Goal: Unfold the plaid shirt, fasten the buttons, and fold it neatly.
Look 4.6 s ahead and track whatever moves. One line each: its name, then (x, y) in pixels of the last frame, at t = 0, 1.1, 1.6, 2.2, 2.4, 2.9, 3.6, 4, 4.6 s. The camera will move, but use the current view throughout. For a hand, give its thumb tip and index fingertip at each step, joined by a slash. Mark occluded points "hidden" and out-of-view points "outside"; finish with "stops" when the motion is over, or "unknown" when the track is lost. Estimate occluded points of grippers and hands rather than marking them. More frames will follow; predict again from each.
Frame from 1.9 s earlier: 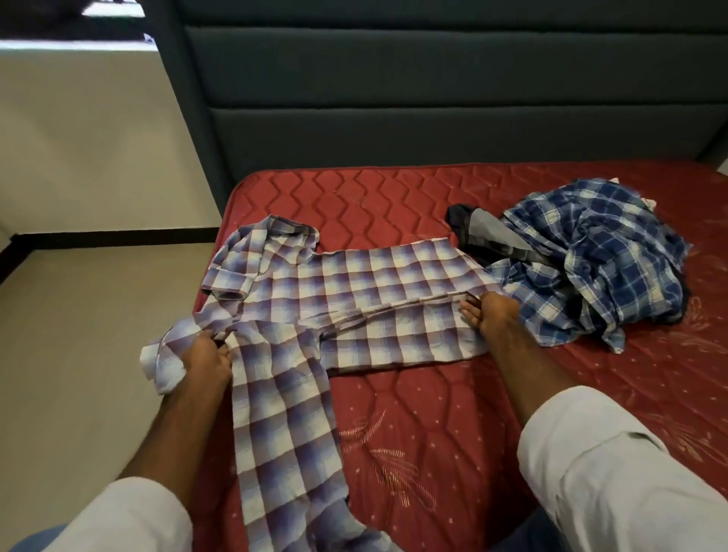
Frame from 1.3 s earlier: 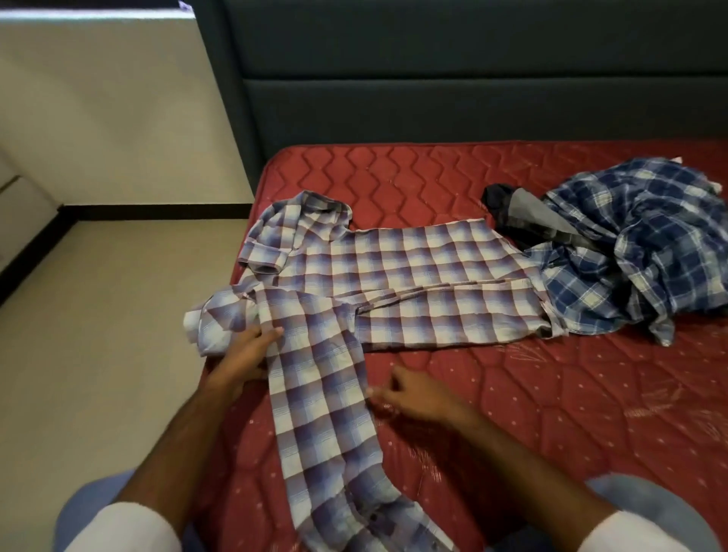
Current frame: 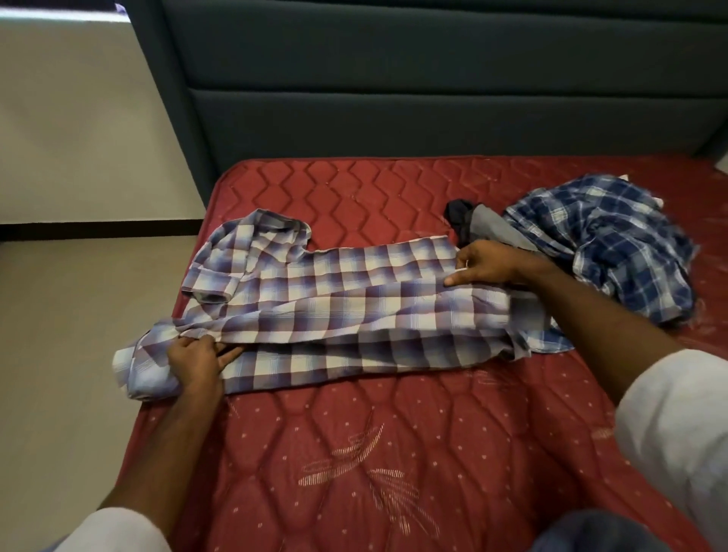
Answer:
purple and white plaid shirt: (330, 313) (338, 315) (333, 329) (341, 405) (341, 399) (338, 400) (340, 394) (327, 401) (333, 396)
left hand: (211, 344)/(213, 334) (267, 396)/(285, 349) (217, 400)/(273, 360) (227, 505)/(248, 475) (215, 454)/(232, 419) (217, 457)/(216, 445) (220, 450)/(220, 435) (205, 427)/(210, 413) (265, 444)/(263, 426)
right hand: (445, 284)/(468, 280) (452, 374)/(428, 332) (506, 375)/(460, 352) (440, 434)/(420, 414) (361, 395)/(376, 385) (384, 439)/(386, 444) (301, 412)/(325, 420) (325, 375)/(324, 377) (372, 467)/(360, 429)

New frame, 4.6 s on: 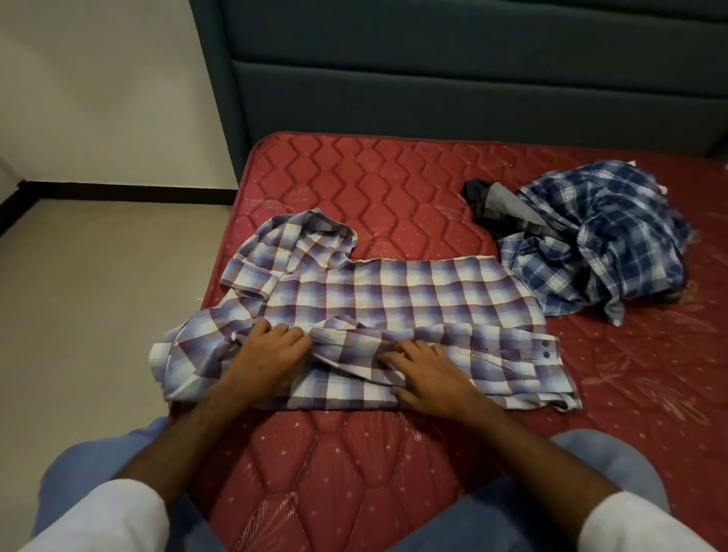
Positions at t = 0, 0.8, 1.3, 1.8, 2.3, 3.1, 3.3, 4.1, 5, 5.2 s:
left hand: (304, 361)/(302, 347) (277, 396)/(288, 361) (232, 343)/(245, 340) (243, 360)/(255, 349) (215, 368)/(200, 371) (311, 351)/(322, 337) (356, 356)/(371, 329) (367, 387)/(400, 362) (468, 397)/(470, 357) (446, 393)/(448, 353)
right hand: (392, 386)/(383, 357) (381, 338)/(377, 328) (348, 316)/(358, 320) (357, 317)/(353, 304) (295, 406)/(291, 383) (407, 341)/(423, 343) (425, 356)/(441, 351) (505, 343)/(523, 334) (553, 360)/(564, 351) (524, 356)/(525, 333)

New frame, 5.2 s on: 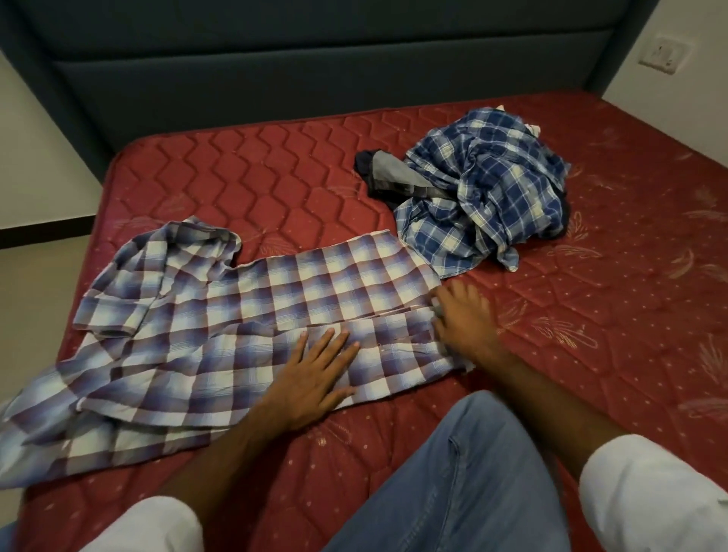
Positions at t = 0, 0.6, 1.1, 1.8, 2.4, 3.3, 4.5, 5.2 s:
purple and white plaid shirt: (256, 332) (252, 338) (244, 338) (260, 336) (284, 335) (276, 340) (255, 361) (248, 365)
left hand: (347, 386)/(347, 343) (176, 362)/(186, 337) (111, 294)/(82, 289) (159, 280)/(145, 266) (198, 286)/(229, 254) (202, 283)/(190, 283) (130, 307)/(126, 297) (135, 328)/(137, 322)
right hand: (422, 326)/(420, 302) (308, 332)/(300, 321) (184, 269)/(168, 239) (259, 201)/(276, 190) (360, 250)/(363, 241) (411, 269)/(395, 261) (312, 306)/(302, 305) (203, 242)/(213, 245)

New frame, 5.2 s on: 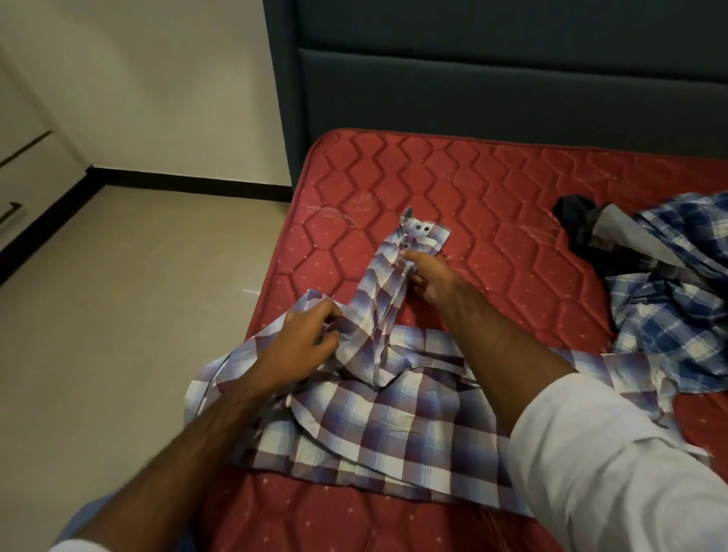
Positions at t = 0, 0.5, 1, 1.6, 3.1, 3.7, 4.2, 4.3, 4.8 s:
purple and white plaid shirt: (421, 410) (432, 407) (437, 409) (445, 412) (446, 427) (442, 409) (430, 418) (432, 422) (432, 416)
left hand: (337, 334)/(339, 328) (348, 315)/(352, 334) (387, 386)/(387, 359) (375, 385)/(375, 373) (336, 333)/(316, 329) (266, 348)/(246, 338) (236, 357)/(215, 352) (233, 360)/(209, 341) (326, 461)/(339, 426)
right hand: (397, 256)/(401, 259) (524, 271)/(549, 250) (585, 374)/(550, 388) (607, 392)/(600, 392) (387, 371)/(381, 357) (326, 384)/(335, 334) (299, 447)/(267, 407) (298, 454)/(269, 401) (469, 500)/(456, 434)

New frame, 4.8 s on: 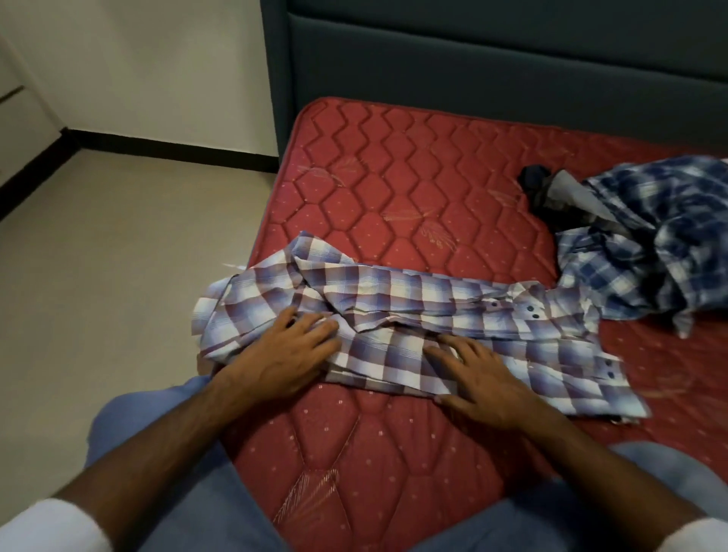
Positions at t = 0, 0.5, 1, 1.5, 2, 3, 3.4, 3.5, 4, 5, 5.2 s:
purple and white plaid shirt: (409, 330) (423, 333) (414, 333) (434, 350) (420, 356) (426, 358) (431, 356) (427, 354) (429, 353) (408, 348) (408, 348)
left hand: (321, 365)/(332, 339) (301, 339)/(295, 316) (331, 335)/(322, 319) (316, 409)/(321, 382) (300, 401)/(318, 385) (347, 359)/(335, 364) (384, 360)/(388, 332) (399, 356)/(399, 335) (385, 330)/(380, 339) (376, 340)/(385, 315) (362, 343)/(370, 317)
right hand: (438, 393)/(429, 347) (488, 397)/(449, 360) (512, 375)/(510, 327) (566, 423)/(568, 412) (598, 441)/(575, 425) (616, 402)/(612, 384) (616, 382)/(614, 380) (614, 381)/(606, 381) (614, 378)/(611, 380) (538, 339)/(517, 316) (531, 353)/(513, 329)

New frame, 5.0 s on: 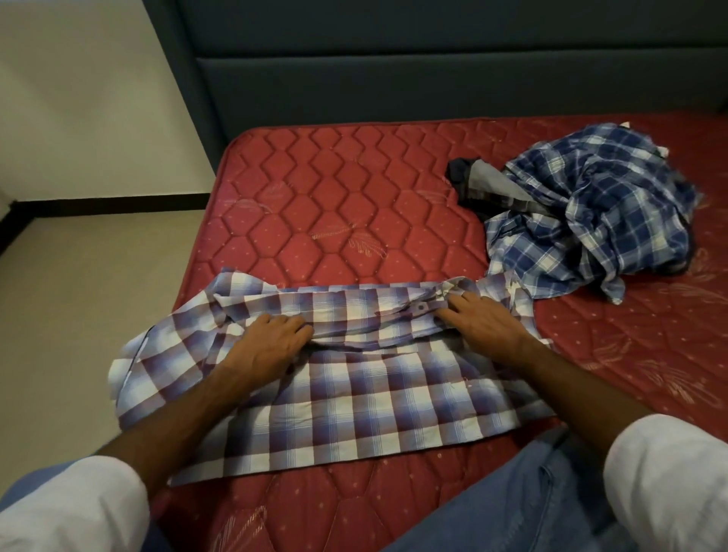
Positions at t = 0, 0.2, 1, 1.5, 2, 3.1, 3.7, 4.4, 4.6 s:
purple and white plaid shirt: (336, 364) (334, 364) (359, 368) (361, 369) (349, 368) (347, 370) (344, 376) (378, 366) (375, 365)
left hand: (301, 363)/(306, 336) (287, 368)/(291, 340) (218, 321)/(229, 301) (214, 294)/(215, 296) (210, 287)/(213, 279) (225, 298)/(215, 302) (399, 349)/(399, 318) (438, 335)/(437, 323) (448, 339)/(455, 307)
right hand: (466, 331)/(442, 312) (461, 347)/(439, 326) (443, 298)/(442, 295) (461, 294)/(450, 292) (336, 303)/(334, 292) (357, 304)/(381, 295) (497, 302)/(520, 287) (512, 315)/(523, 302) (519, 310)/(533, 315)

